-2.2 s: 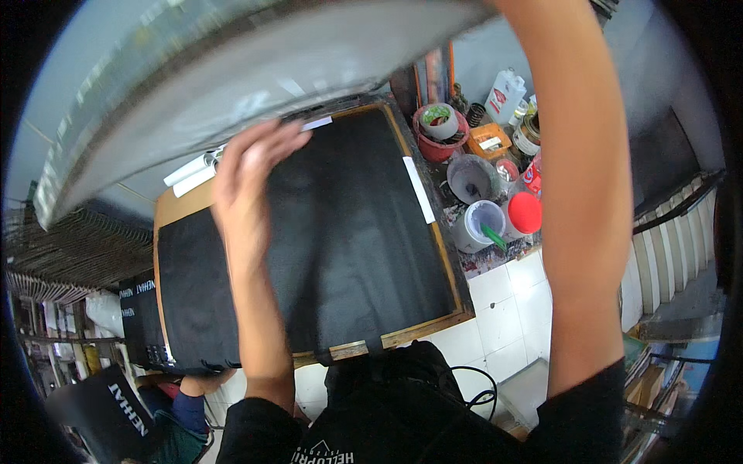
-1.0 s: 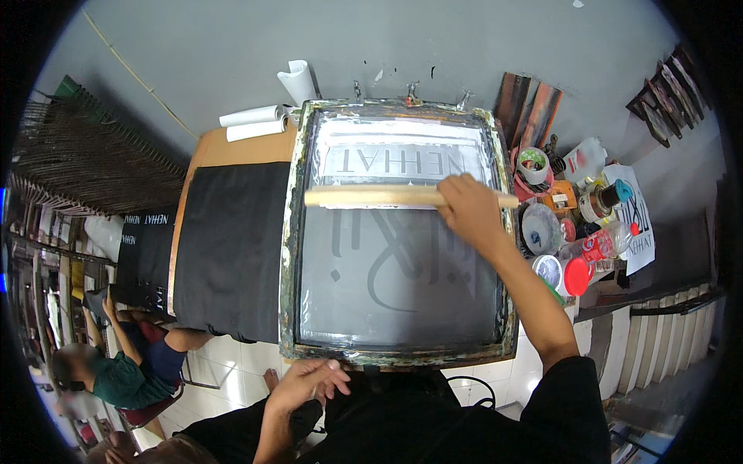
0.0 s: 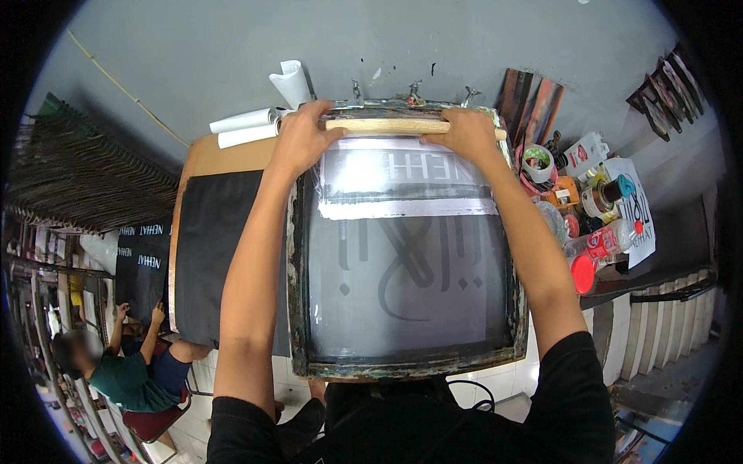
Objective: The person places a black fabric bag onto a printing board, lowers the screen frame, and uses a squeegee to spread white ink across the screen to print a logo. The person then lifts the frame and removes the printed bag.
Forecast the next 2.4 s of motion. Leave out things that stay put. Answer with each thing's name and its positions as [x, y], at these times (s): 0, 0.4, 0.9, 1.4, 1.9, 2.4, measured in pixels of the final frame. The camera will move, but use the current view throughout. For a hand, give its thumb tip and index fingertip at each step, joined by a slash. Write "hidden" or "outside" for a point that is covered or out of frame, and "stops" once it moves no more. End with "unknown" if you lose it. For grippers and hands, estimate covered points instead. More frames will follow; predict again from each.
screen printing frame: [406, 241] [406, 241] [406, 241] [405, 238] [408, 243] [434, 210]
wooden squeegee: [409, 128] [414, 153] [415, 203] [404, 121] [416, 114] [531, 194]
left hand: [343, 124]/[331, 110] [346, 162]/[335, 151] [339, 241]/[312, 199] [330, 380]/[270, 329] [326, 381]/[249, 340] [134, 296]/[112, 226]
right hand: [425, 140]/[445, 121] [427, 167]/[453, 150] [446, 208]/[452, 195] [427, 134]/[440, 117] [486, 110]/[490, 82] [684, 222]/[672, 188]

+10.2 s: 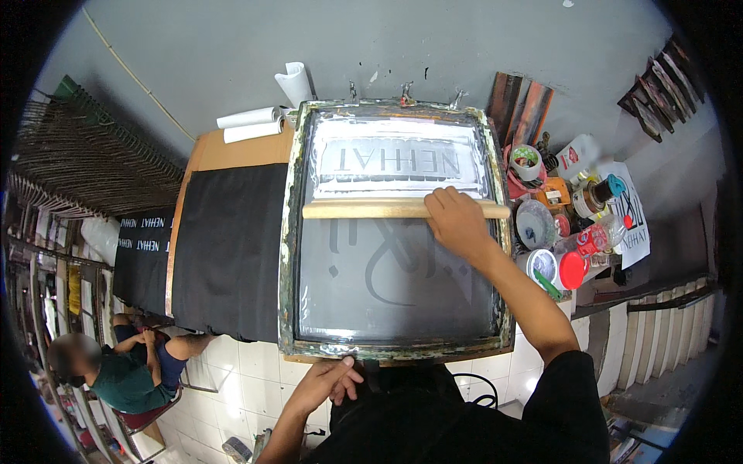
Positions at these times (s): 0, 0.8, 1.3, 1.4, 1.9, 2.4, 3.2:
screen printing frame: [395, 232] [397, 229] [397, 229] [397, 229] [397, 229] [392, 234] [392, 207]
wooden squeegee: [404, 210] [402, 112] [409, 146] [410, 159] [410, 197] [401, 112] [426, 124]
left hand: [347, 357]/[357, 379] [339, 120]/[330, 98] [346, 153]/[335, 142] [344, 167]/[334, 156] [316, 262]/[285, 222] [327, 360]/[270, 310] [263, 330]/[96, 294]
right hand: [432, 215]/[434, 205] [420, 126]/[436, 114] [421, 161]/[446, 147] [422, 173]/[447, 159] [447, 203]/[448, 191] [426, 127]/[436, 107] [588, 258]/[602, 200]

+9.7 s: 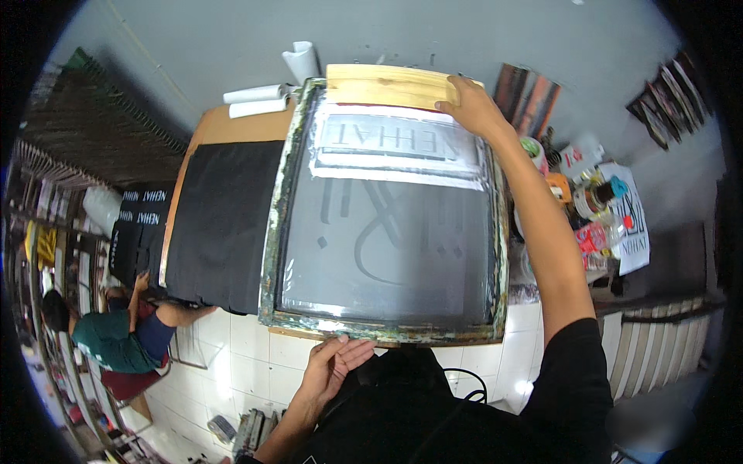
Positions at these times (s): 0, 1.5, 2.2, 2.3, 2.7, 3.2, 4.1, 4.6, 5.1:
screen printing frame: [389, 215] [388, 209] [388, 209] [388, 209] [388, 209] [387, 212] [383, 88] [402, 17] [444, 23]
wooden squeegee: [401, 89] [397, 95] [402, 145] [403, 165] [405, 172] [393, 96] hidden hidden hidden
black fabric bag: hidden hidden hidden hidden hidden hidden [420, 273] [340, 223] [201, 244]
left hand: [341, 337]/[354, 341] [329, 102]/[321, 89] [333, 151]/[326, 138] [333, 167]/[327, 153] [301, 236]/[290, 218] [296, 340]/[319, 335] [176, 266]/[259, 132] [243, 227]/[238, 223] [178, 236]/[162, 227]
right hand: [439, 103]/[451, 79] [417, 108]/[431, 95] [416, 160]/[441, 147] [421, 174]/[443, 161] [435, 181]/[440, 167] [414, 111]/[425, 90] [638, 100]/[626, 108] unknown

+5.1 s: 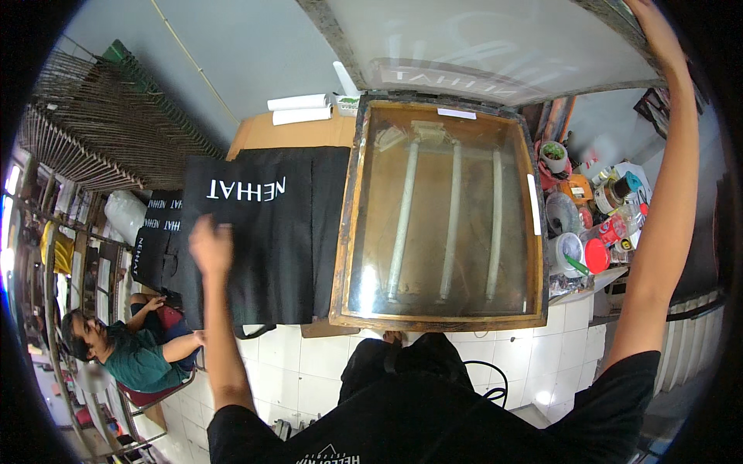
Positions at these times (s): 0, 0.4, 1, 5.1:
screen printing frame: [488, 41] [479, 40] [464, 40] [442, 211]
black fabric bag: [327, 232] [322, 207] [263, 226] hidden
left hand: [227, 231]/[209, 222] [333, 251]/[325, 247] [295, 230]/[294, 236] [401, 322]/[410, 328]

